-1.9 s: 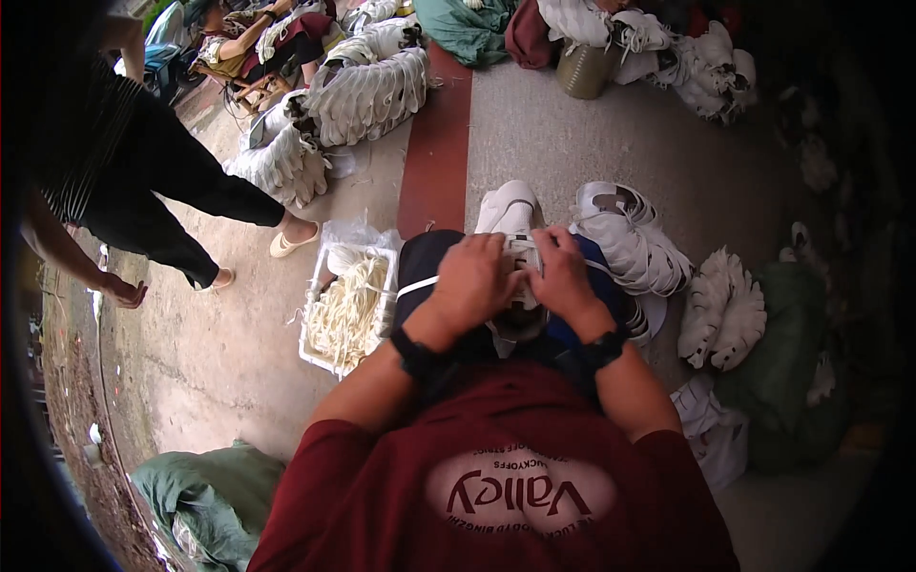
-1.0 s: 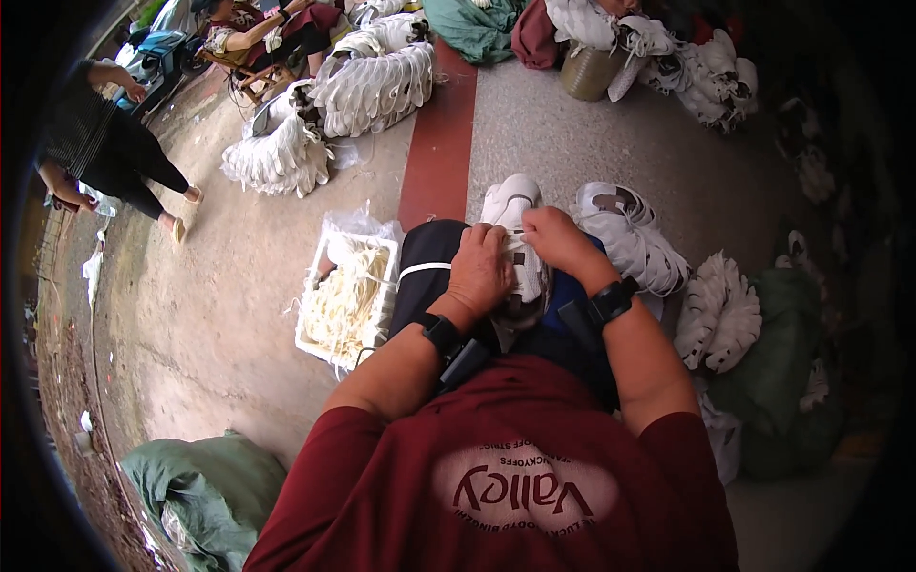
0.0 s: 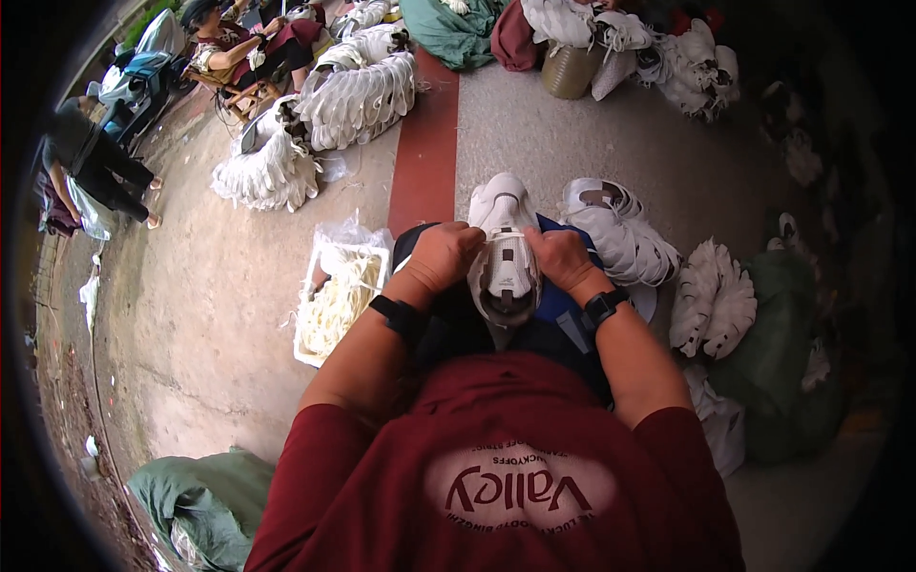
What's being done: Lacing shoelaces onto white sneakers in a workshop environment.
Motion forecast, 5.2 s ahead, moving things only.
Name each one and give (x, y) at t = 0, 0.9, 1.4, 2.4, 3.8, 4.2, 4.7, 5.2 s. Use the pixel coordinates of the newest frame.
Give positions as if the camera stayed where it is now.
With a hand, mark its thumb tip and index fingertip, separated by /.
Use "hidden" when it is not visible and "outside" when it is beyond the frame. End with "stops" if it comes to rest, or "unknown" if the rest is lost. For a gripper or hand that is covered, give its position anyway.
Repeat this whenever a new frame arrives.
white sneaker with brown trim: (505, 249) (502, 246) (502, 246) (502, 246) (502, 211) (502, 212) (496, 232) (502, 235)
white shoelace: (505, 236) (487, 235) (483, 232) (505, 232) (435, 242) (445, 240) (495, 245) (498, 254)
left hand: (481, 249)/(479, 243) (298, 366)/(298, 367) (309, 398)/(307, 401) (473, 247)/(467, 254) (516, 243)/(512, 243) (519, 249)/(514, 245) (478, 268)/(474, 270) (491, 234)/(490, 242)
right hand: (535, 242)/(530, 233) (704, 337)/(707, 334) (676, 327)/(678, 329) (525, 232)/(537, 238) (525, 242)/(529, 235) (527, 242)/(527, 240) (516, 239)/(520, 240) (509, 254)/(506, 239)

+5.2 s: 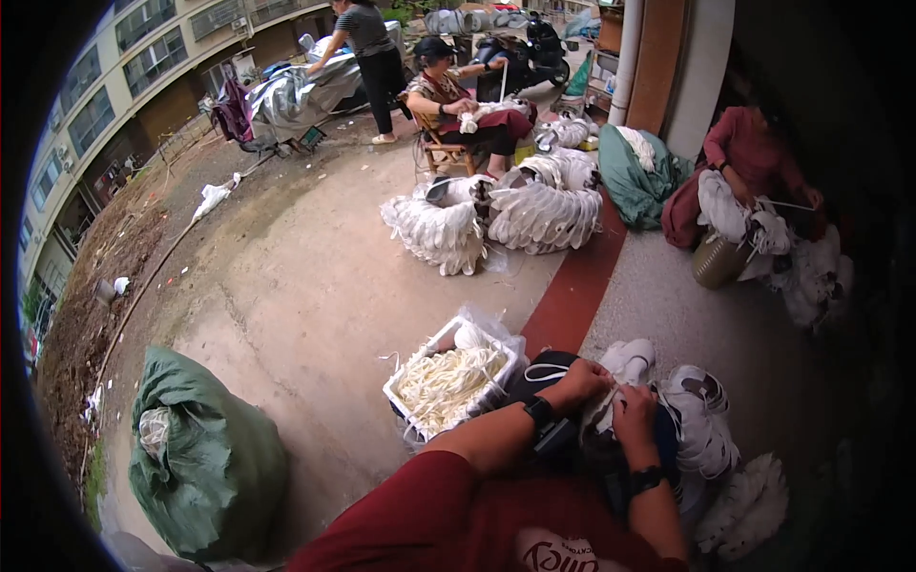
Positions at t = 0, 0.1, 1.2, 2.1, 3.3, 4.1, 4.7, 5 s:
white shoelace: (608, 396) (606, 379) (621, 380) (637, 383) (627, 376) (630, 378) (631, 374) (631, 386)
left hand: (611, 378)/(607, 384) (603, 370)/(602, 373) (610, 376)/(599, 374) (590, 379)/(589, 378) (601, 395)/(591, 394) (602, 390)/(605, 388) stops
right hand: (616, 400)/(620, 388) (610, 393)/(617, 379) (640, 377)/(638, 371) (602, 381)/(603, 380) (630, 394)/(626, 393) (627, 395)/(619, 402) (622, 390)/(618, 396) (651, 389)/(647, 393)

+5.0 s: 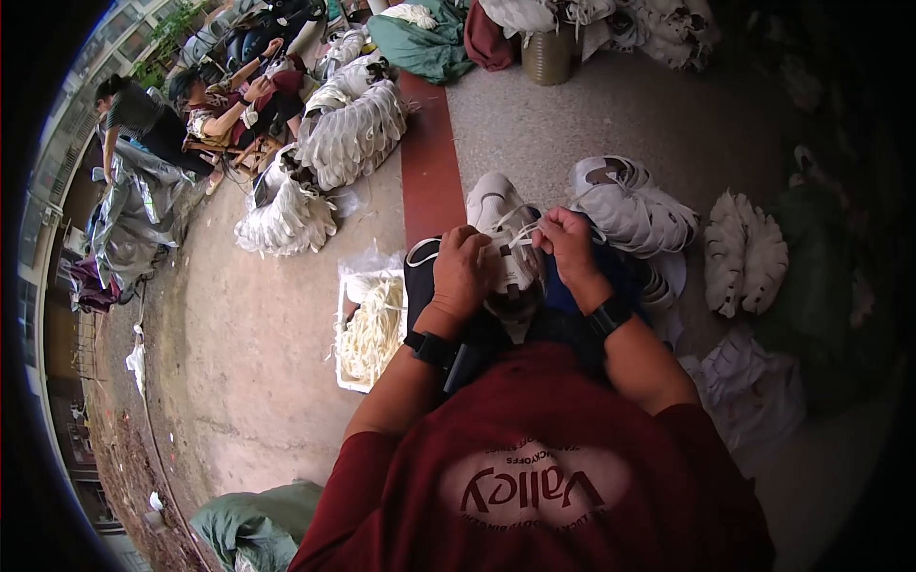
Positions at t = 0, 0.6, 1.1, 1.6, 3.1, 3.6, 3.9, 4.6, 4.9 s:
white shoelace: (512, 233) (500, 235) (491, 237) (496, 228) (500, 235) (508, 240) (503, 238) (503, 244) (510, 244)
left hand: (493, 254)/(490, 247) (464, 236)/(472, 245) (489, 288)/(496, 287) (473, 235)/(481, 240) (492, 266)/(487, 257) (499, 257)/(497, 256) (480, 246)/(479, 246) (307, 331)/(307, 344) (313, 336)/(311, 345)
right hand: (537, 221)/(535, 228) (525, 242)/(521, 245) (524, 249)/(524, 249) (512, 247)/(514, 248) (521, 249)/(521, 248) (525, 252)/(530, 250) (519, 236)/(527, 231) (674, 245)/(674, 242) (710, 258)/(711, 254)

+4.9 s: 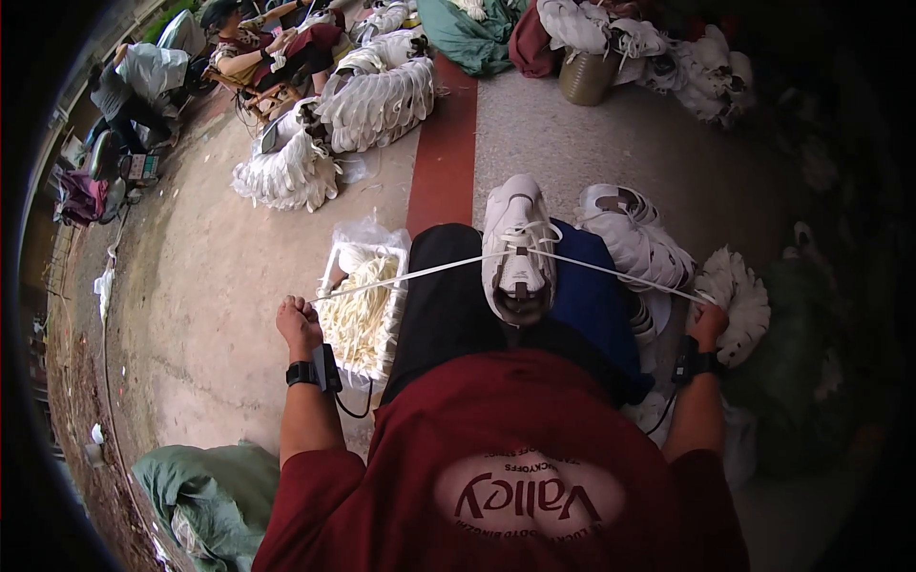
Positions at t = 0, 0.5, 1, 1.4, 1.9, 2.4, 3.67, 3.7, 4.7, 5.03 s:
left hand: (296, 296)/(292, 305) (314, 300)/(312, 299) (499, 235)/(485, 241) (490, 218)/(489, 230) (511, 241)/(508, 239) (490, 222)/(492, 221) (507, 241)/(493, 221) (507, 239)/(494, 220) (450, 233)/(442, 243) (431, 253)/(423, 254)
right hand: (699, 304)/(701, 301) (618, 263)/(617, 268) (549, 220)/(549, 223) (555, 216)/(555, 226) (555, 226)/(545, 235) (550, 230)/(545, 240) (553, 240)/(562, 253) (550, 242)/(558, 253) (592, 242)/(598, 234) (592, 253)/(600, 245)

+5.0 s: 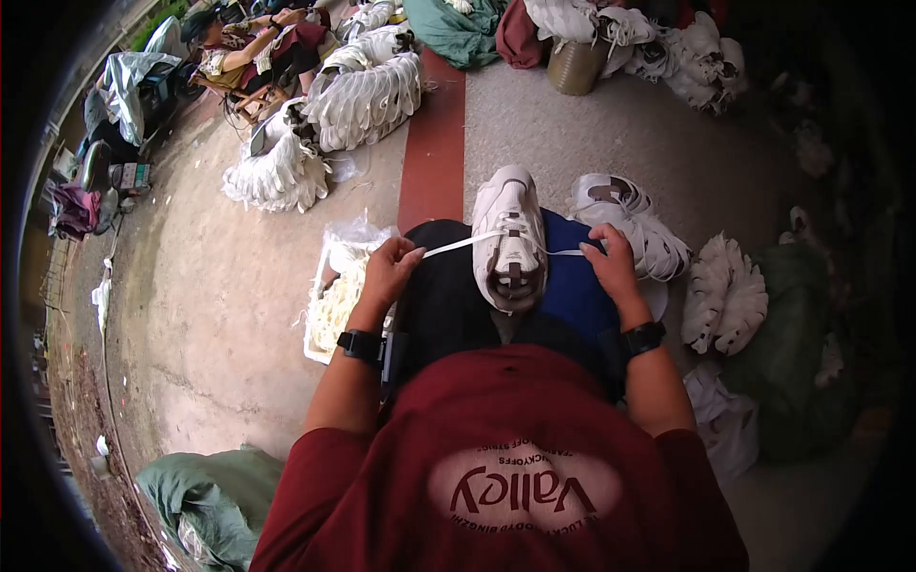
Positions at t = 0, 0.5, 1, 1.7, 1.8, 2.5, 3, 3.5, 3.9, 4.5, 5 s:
white shoelace: (507, 233) (510, 228) (514, 225) (510, 235) (508, 236) (550, 187) (555, 174) (557, 148) (520, 225) stops
left hand: (420, 250)/(412, 252) (497, 259)/(488, 233) (501, 258)/(500, 235) (448, 221)/(449, 221) (399, 221)/(403, 220) outside/(490, 21) outside/(603, 8) (547, 220)/(545, 222) (304, 277)/(316, 293) (480, 242)/(483, 224) (488, 241)/(487, 235)
right hand: (585, 245)/(593, 237) (510, 282)/(512, 249) (529, 238)/(525, 231) (555, 222)/(553, 220) (597, 207)/(597, 209) (536, 74)/(540, 88) (566, 52)/(542, 69) (657, 39)/(628, 48) (709, 284)/(702, 296) (542, 225)/(540, 224) (538, 226)/(542, 228)

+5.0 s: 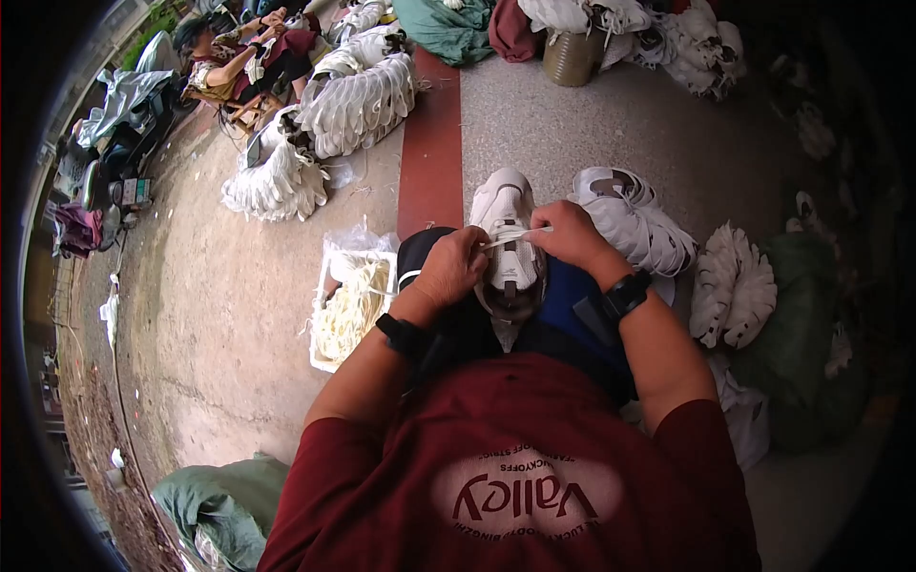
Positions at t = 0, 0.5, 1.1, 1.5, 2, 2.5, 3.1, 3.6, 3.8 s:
white sneaker with brown trim: (508, 243) (508, 242) (507, 245) (507, 245) (507, 245) (507, 245) (508, 244) (508, 221) (507, 220)
white shoelace: (512, 236) (510, 236) (508, 236) (508, 232) (507, 235) (507, 232) (508, 233) (542, 224) (541, 222)
left hand: (485, 249)/(484, 242) (493, 252)/(482, 239) (413, 259)/(411, 253) (308, 335)/(308, 336) (340, 337)/(337, 350) (463, 236)/(461, 243) (468, 238)/(461, 245) (522, 244)/(514, 244) (528, 243)/(516, 247)
right hand: (536, 230)/(540, 232) (550, 237)/(538, 231) (591, 256)/(595, 255) (697, 333)/(696, 335) (629, 311)/(635, 316) (530, 232)/(539, 238) (522, 231)/(530, 236) (527, 249)/(529, 245) (529, 245)/(530, 244)

